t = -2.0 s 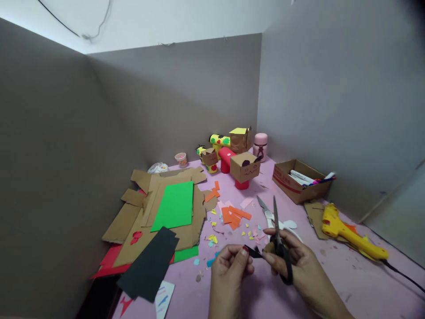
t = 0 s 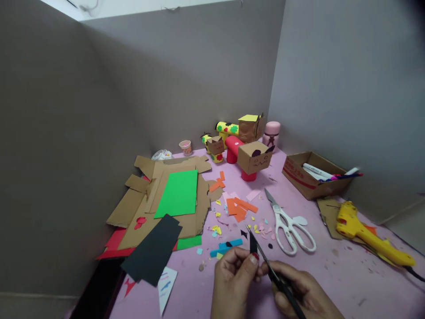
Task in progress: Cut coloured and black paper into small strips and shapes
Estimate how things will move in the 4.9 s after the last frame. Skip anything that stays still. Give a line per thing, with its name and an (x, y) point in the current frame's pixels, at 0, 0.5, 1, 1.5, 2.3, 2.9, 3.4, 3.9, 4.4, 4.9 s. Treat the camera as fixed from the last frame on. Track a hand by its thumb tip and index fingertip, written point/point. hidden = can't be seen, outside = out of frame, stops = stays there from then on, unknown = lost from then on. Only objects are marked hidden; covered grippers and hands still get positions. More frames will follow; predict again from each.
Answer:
black-handled scissors: (272, 273) (274, 275) (273, 280) stops
small black paper piece: (253, 245) (248, 245) (242, 245) (245, 249) (245, 245) (246, 246) (247, 245) (249, 248) (249, 248) (248, 251)
left hand: (259, 254)/(257, 270) (246, 247)/(246, 257) (237, 241)/(241, 250) (249, 251)/(250, 263) (246, 248)/(246, 256) (247, 250)/(250, 263) (248, 249)/(249, 258) (251, 254)/(250, 263) (249, 254)/(250, 262) (248, 257)/(248, 263)
right hand: (269, 299)/(253, 275) (271, 299)/(257, 279) (272, 305)/(257, 284) (270, 309)/(255, 286) (272, 308)/(258, 287) (273, 308)/(259, 287) (272, 303)/(259, 286) (274, 306)/(258, 282) unknown

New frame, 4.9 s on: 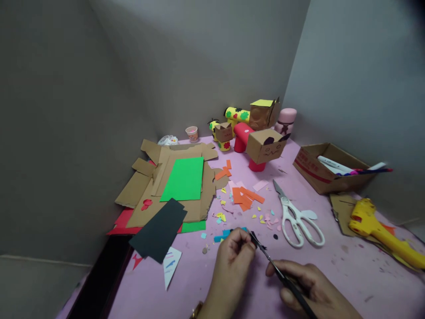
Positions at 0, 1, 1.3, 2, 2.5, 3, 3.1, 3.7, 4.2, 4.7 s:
black-handled scissors: (278, 270) outside outside outside (285, 276) (283, 263) (281, 262) (286, 268) (276, 274) (267, 286)
small black paper piece: (254, 239) (288, 282) (311, 309) (295, 312) (268, 288) (263, 276) (264, 278) (263, 276) (250, 265) (250, 264)
left hand: (253, 245)/(252, 251) (284, 295)/(285, 297) (302, 317)/outside outside (268, 284)/(266, 300) (266, 278)/(260, 291) (268, 280)/(261, 293) (258, 269)/(261, 275) (254, 266)/(250, 271) (253, 266)/(250, 271)
right hand: (275, 294)/(262, 276) outside outside outside/(302, 288) (264, 296)/(266, 269) (264, 274)/(267, 253) (262, 276)/(266, 254) (264, 277)/(268, 259) (265, 298)/(260, 276) (265, 318)/(257, 290)

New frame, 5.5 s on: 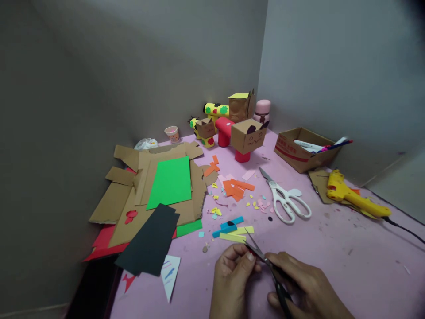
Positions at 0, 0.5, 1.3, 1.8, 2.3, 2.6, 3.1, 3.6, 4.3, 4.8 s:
black-handled scissors: (270, 267) (271, 268) (272, 270) (271, 269) (272, 270) (273, 270) (277, 272) (286, 247) (281, 244) (288, 242)
small black paper piece: (252, 251) (252, 250) (249, 249) (250, 250) (251, 252) (252, 252) (252, 252) (259, 255) (267, 262) (266, 258)
left hand: (257, 254)/(254, 258) (256, 254)/(253, 257) (251, 250)/(248, 256) (253, 251)/(251, 259) (253, 252)/(252, 259) (252, 252)/(250, 260) (252, 253)/(250, 258) (261, 259)/(256, 259) (266, 261)/(265, 269) (265, 263)/(265, 276)
right hand: (273, 295)/(261, 265) (274, 295)/(260, 268) (274, 299)/(260, 276) (276, 302)/(260, 276) (274, 299)/(261, 273) (275, 298)/(262, 276) (277, 300)/(276, 297) (272, 269)/(267, 244) (268, 266)/(266, 240) (272, 258)/(271, 235)

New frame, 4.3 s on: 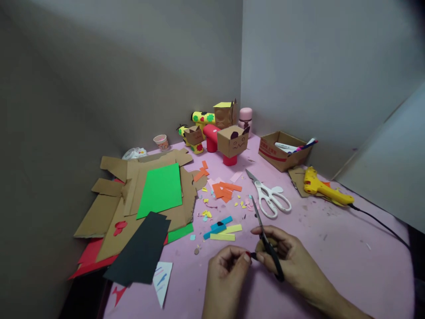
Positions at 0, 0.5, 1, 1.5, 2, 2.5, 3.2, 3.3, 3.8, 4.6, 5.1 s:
black-handled scissors: (264, 237) (269, 234) (265, 236) (269, 235) (265, 238) (255, 265) (254, 263) (254, 263) (255, 263) stops
small black paper piece: (252, 255) (252, 252) (255, 254) (257, 252) (255, 255) (240, 248) (240, 248) (240, 248) (240, 248) (240, 247) (238, 244)
left hand: (251, 254)/(251, 262) (251, 256)/(251, 268) (254, 251)/(255, 260) (244, 245)/(252, 255) (258, 257)/(255, 261) (241, 249)/(239, 251) (242, 250)/(240, 251) (243, 250)/(240, 253) (243, 250)/(241, 251) (240, 249)/(238, 250) (238, 246)/(236, 247)
right hand: (253, 258)/(251, 235) (256, 250)/(255, 230) (253, 255)/(252, 233) (254, 254)/(255, 231) (253, 254)/(252, 233) (253, 295)/(246, 273) (253, 292)/(246, 264) (253, 291)/(245, 264) (252, 290)/(245, 263) (253, 289)/(245, 261) (258, 290)/(247, 266)

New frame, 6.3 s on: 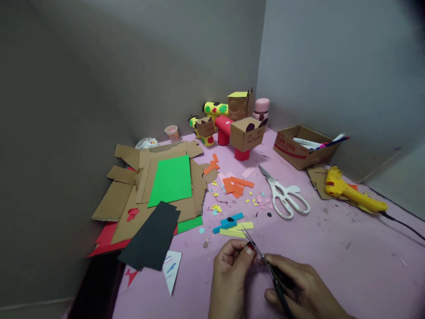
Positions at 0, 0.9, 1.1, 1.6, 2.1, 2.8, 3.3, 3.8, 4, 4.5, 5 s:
black-handled scissors: (268, 264) (268, 267) (268, 266) (268, 265) (267, 264) (276, 255) (319, 226) (330, 223) (329, 225) (330, 226) (318, 226)
small black paper piece: (250, 246) (245, 242) (245, 242) (249, 245) (245, 242) (254, 247) (255, 241) (260, 200) (251, 200) (257, 203) (257, 203)
left hand: (254, 248)/(253, 254) (246, 244)/(245, 248) (247, 243)/(245, 247) (251, 246)/(251, 253) (247, 243)/(247, 250) (256, 246)/(256, 251) (256, 240)/(255, 246) (256, 200)/(258, 209) (249, 196)/(247, 205) (226, 206)/(228, 209) (229, 223)/(232, 216)
right hand: (268, 292)/(256, 269) (267, 293)/(256, 267) (269, 293)/(256, 268) (269, 293)/(256, 266) (269, 292)/(257, 268) (267, 273)/(259, 254) (301, 227)/(299, 219) (315, 221)/(308, 214) (315, 223)/(307, 217) (315, 228)/(307, 219) (305, 230)/(298, 221)

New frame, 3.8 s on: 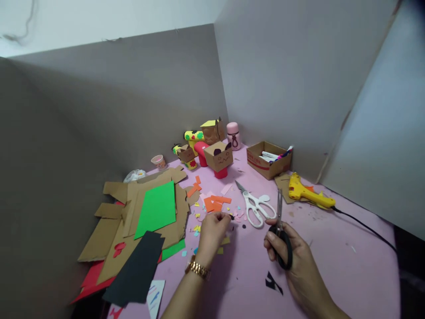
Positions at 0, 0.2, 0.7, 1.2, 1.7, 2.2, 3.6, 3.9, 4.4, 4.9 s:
black-handled scissors: (279, 229) (278, 230) (279, 231) (274, 233) (273, 233) (271, 236) (261, 239) (262, 238) (262, 243) (262, 242)
small black paper oval: (209, 239) (209, 239) (209, 239) (208, 241) (209, 242) hidden (249, 256) (250, 257) (246, 255) (246, 252)
yellow paper strip: (220, 251) (220, 251) (220, 251) (215, 255) (212, 260) (208, 253) stops
left hand: (230, 217)/(231, 226) (226, 214)/(226, 222) (204, 227)/(208, 230) (209, 244)/(212, 236) (206, 247)/(215, 239) (208, 242)/(215, 244) (249, 253)/(247, 265) (254, 258)/(250, 268) (247, 253)/(242, 261) (247, 253)/(244, 259)
right hand: (266, 229)/(266, 223) (265, 231)/(265, 226) (266, 235)/(265, 228) (262, 239)/(263, 231) (261, 239)/(261, 232) (258, 241)/(259, 233) (248, 254)/(249, 239) (249, 251)/(250, 239) (245, 258)/(250, 241) (244, 260)/(249, 240)

